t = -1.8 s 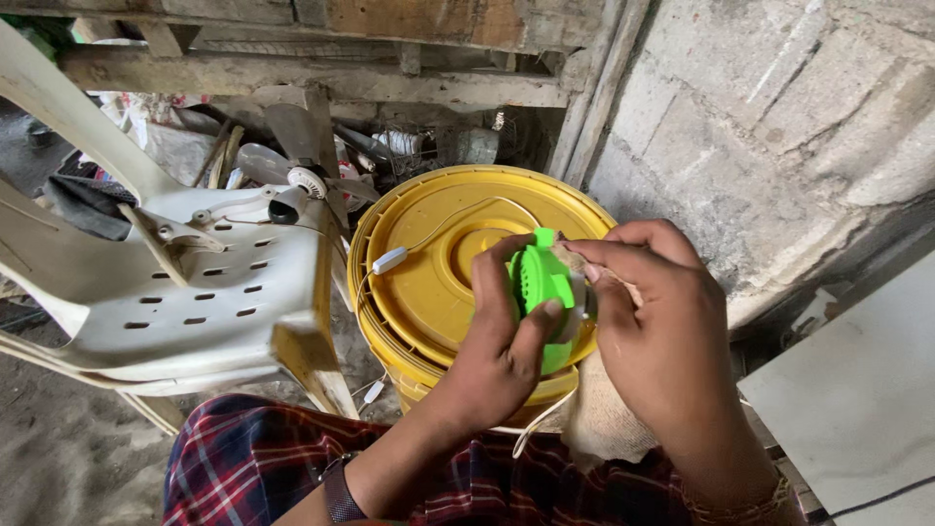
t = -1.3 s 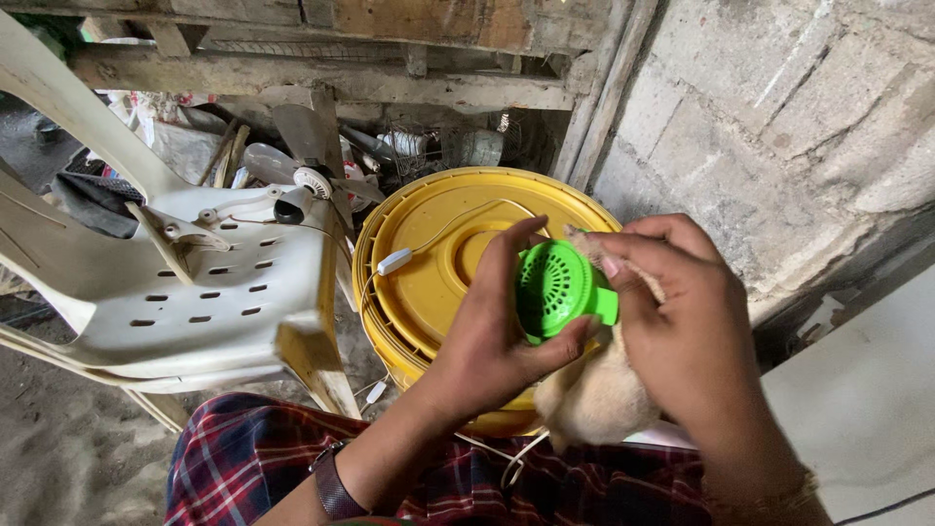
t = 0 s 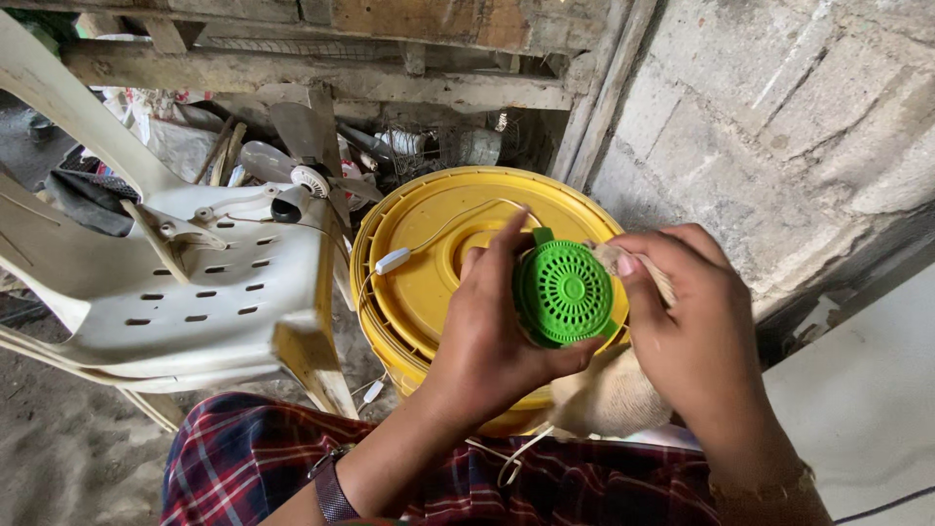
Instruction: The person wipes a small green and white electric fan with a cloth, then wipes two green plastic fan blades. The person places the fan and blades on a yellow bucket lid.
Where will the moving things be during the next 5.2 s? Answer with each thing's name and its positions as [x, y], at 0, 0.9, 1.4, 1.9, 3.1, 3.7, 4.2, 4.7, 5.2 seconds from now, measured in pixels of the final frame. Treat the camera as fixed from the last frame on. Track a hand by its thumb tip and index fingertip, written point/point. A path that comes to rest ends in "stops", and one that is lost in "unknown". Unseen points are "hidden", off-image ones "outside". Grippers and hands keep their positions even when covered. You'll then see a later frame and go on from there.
small green and white electric fan: [564, 292] [559, 287] [558, 275] [563, 288] [562, 292] [540, 295] [521, 316] [519, 292] [520, 296]
beige cloth: [614, 387] [617, 420] [601, 418] [587, 407] [588, 404] [685, 371] [604, 365] [584, 365] [621, 336]
left hand: [592, 347]/[522, 205] [607, 355]/[516, 196] [596, 325]/[496, 185] [603, 346]/[528, 189] [596, 344]/[539, 229] [494, 245]/[509, 240] [475, 276]/[512, 278] [477, 256]/[509, 261] [490, 253]/[517, 256]
right hand: [624, 261]/[616, 245] [553, 319]/[538, 297] [596, 308]/[579, 285] [578, 277]/[567, 259] [584, 275]/[585, 249] [768, 253]/[738, 242] [685, 243]/[668, 238] [542, 336]/[572, 309] [754, 240]/[699, 297]

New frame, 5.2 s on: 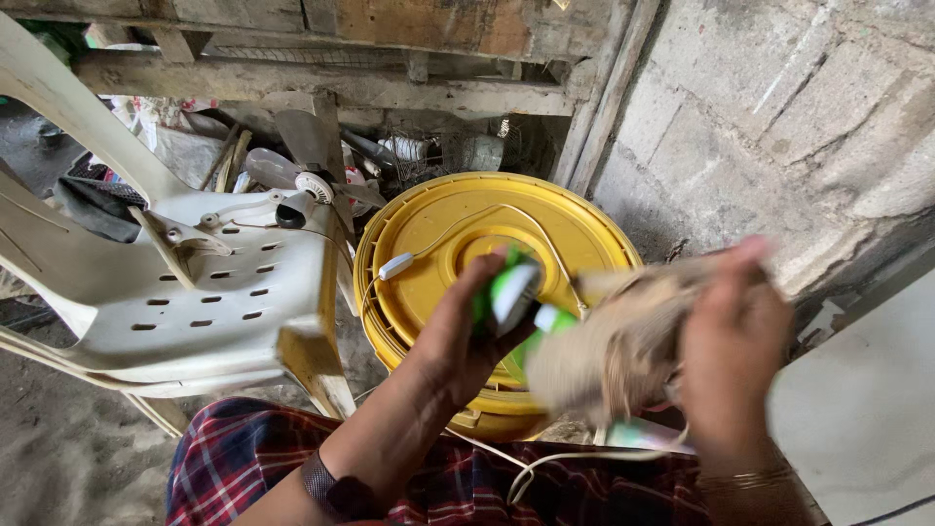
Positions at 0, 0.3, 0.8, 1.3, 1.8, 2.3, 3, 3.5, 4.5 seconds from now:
small green and white electric fan: [520, 300] [499, 281] [508, 280] [521, 277] [536, 279] [541, 272] [547, 271] [544, 276] [552, 322]
beige cloth: [621, 339] [807, 250] [606, 319] [538, 367] [564, 352] [581, 346] [579, 370] [577, 338] [584, 410]
left hand: [489, 257]/[517, 260] [443, 269]/[516, 278] [459, 275]/[542, 274] [459, 271]/[528, 267] [495, 275]/[519, 260] [483, 263]/[513, 261] [477, 260]/[535, 255] [472, 268]/[524, 257] [500, 303]/[575, 342]
right hand: [750, 242]/[697, 300] [916, 238]/[842, 249] [651, 289]/[630, 249] [535, 341]/[535, 330] [546, 317]/[554, 277] [573, 302]/[582, 284] [556, 323]/[568, 302] [553, 324]/[565, 304] [630, 264]/[596, 290]

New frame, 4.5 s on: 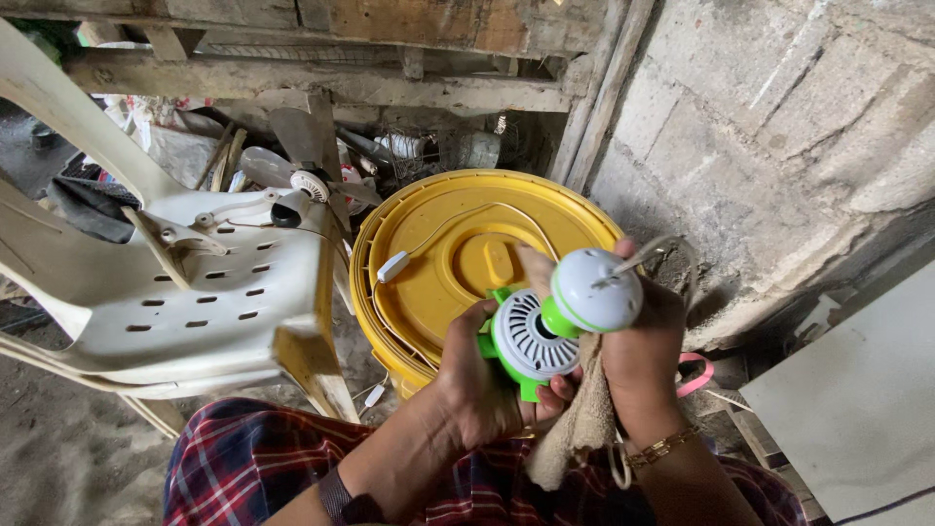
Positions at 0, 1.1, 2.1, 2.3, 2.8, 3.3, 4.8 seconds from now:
small green and white electric fan: [549, 321] [529, 295] [556, 325] [567, 324] [526, 295] [490, 279] [495, 322]
beige cloth: [581, 409] [595, 401] [600, 392] [603, 385] [650, 304] [526, 271] [581, 403]
left hand: [497, 302]/[573, 341] [556, 317]/[505, 263] [575, 377]/[510, 260] [569, 380]/[540, 262] [485, 261]/[501, 282] [455, 276]/[525, 280] [470, 289]/[508, 294]
right hand: [628, 263]/[594, 289] [568, 280]/[582, 292] [551, 238]/[550, 278] [595, 218]/[591, 270] [744, 210]/[692, 211] [521, 348]/[501, 291] [575, 332]/[554, 291]

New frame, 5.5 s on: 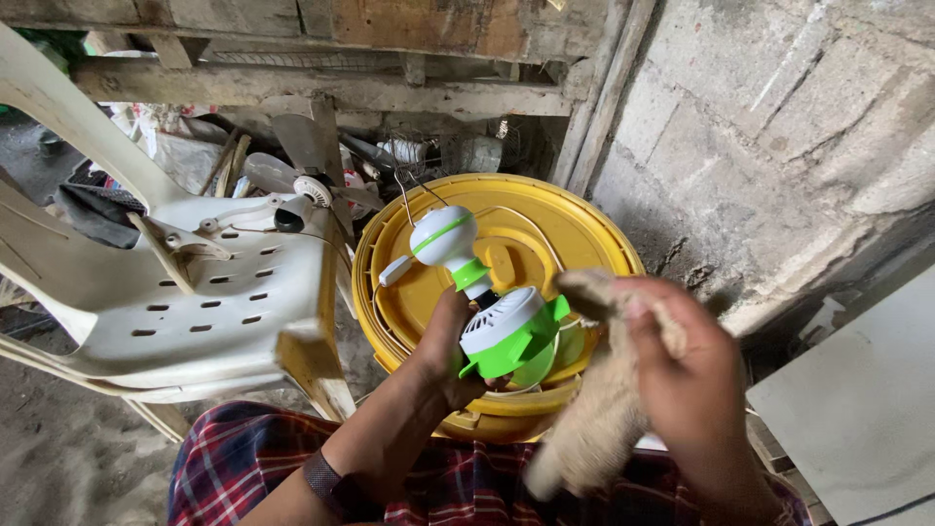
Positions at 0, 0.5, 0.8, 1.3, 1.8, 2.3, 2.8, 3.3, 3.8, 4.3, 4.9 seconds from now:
small green and white electric fan: [492, 307] [525, 332] [536, 341] [494, 310] [512, 293] [492, 290] [491, 284] [497, 275] [499, 296] [520, 345] [515, 329]
beige cloth: [602, 387] [580, 389] [597, 360] [529, 297] [571, 356] [520, 333] [521, 361] [502, 344] [489, 293] [560, 421] [587, 340]
left hand: [470, 286]/[524, 306] [494, 301]/[558, 321] [532, 295]/[566, 318] [492, 285]/[569, 315] [466, 262]/[524, 262] [462, 254]/[516, 254] [461, 256]/[524, 264] [459, 255]/[527, 279] [463, 275]/[544, 281] [521, 316]/[562, 340] [508, 293]/[561, 324]
right hand: [624, 306]/[599, 288] [659, 268]/[611, 301] [689, 234]/[622, 263] [516, 290]/[515, 249] [607, 291]/[606, 249] [541, 334]/[522, 289] [559, 370]/[531, 312] [542, 368]/[506, 324] [517, 343]/[493, 304] [535, 268]/[539, 307] [642, 269]/[612, 265]

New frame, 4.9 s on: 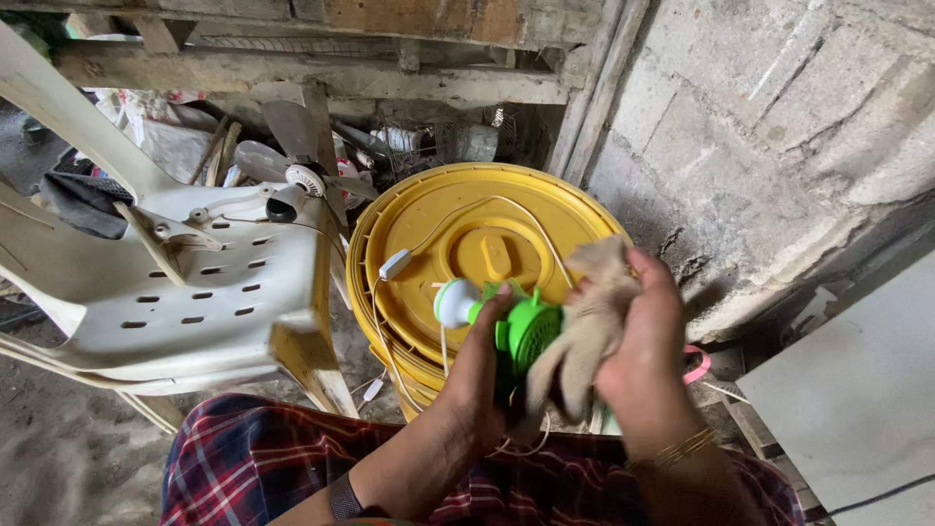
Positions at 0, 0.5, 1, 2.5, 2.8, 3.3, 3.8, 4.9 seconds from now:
small green and white electric fan: [511, 323] [516, 308] [538, 312] [543, 342] [552, 336] [549, 366] [544, 347] [334, 155]
beige cloth: [584, 333] [536, 386] [558, 373] [646, 319] [596, 324] [636, 344] [620, 249] [597, 372]
left hand: [505, 286]/[558, 318] [493, 280]/[547, 291] [527, 278]/[562, 302] [552, 391]/[543, 329] [565, 400]/[562, 339] [541, 438]/[561, 338] [551, 418]/[553, 326] [301, 148]/[349, 141]
right hand: [640, 262]/[609, 258] [549, 261]/[532, 241] [630, 256]/[595, 277] [791, 229]/[696, 245] [619, 218]/[579, 247] [706, 206]/[668, 248] [626, 226]/[643, 207] [658, 256]/[645, 256]

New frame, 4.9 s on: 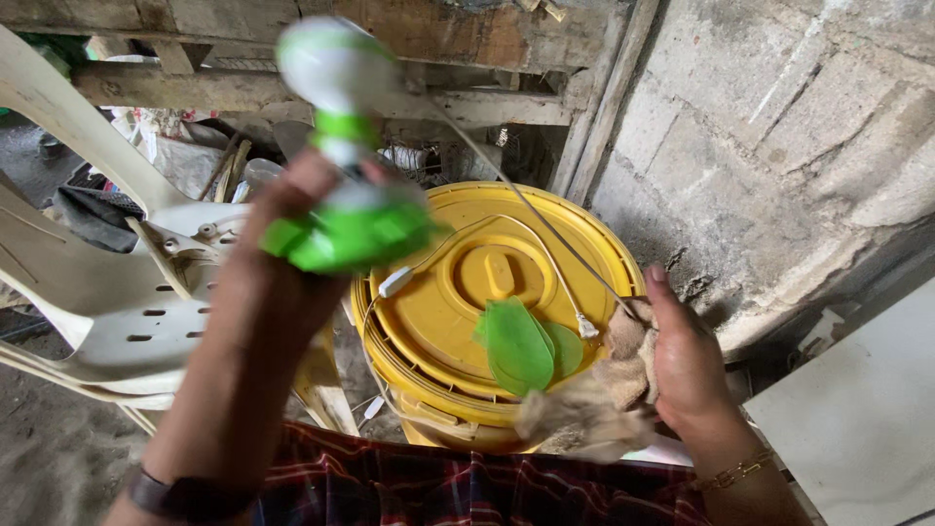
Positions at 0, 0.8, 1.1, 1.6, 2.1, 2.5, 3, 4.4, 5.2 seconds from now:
small green and white electric fan: [348, 175] [402, 253] [485, 285] [479, 337] [488, 328] [516, 323] [534, 367] [542, 357] [496, 319]
beige cloth: [602, 392] [688, 311] [619, 232] [502, 318] [521, 314] [556, 382] [556, 301] [536, 454] [514, 329]
left hand: [318, 169]/[363, 162] [351, 223]/[412, 221] [430, 254]/[497, 257] [464, 287]/[523, 296] [480, 301]/[527, 314] [515, 306]/[516, 296] [577, 403]/[550, 371] [561, 337]/[560, 368] [518, 303]/[557, 314]
right hand: [662, 276]/[650, 275] [743, 271]/[755, 266] [678, 206]/[735, 178] [466, 286]/[476, 276] [506, 280]/[523, 271] [621, 248]/[569, 265] [514, 289]/[529, 250] [578, 295]/[538, 313] [515, 295]/[512, 288]

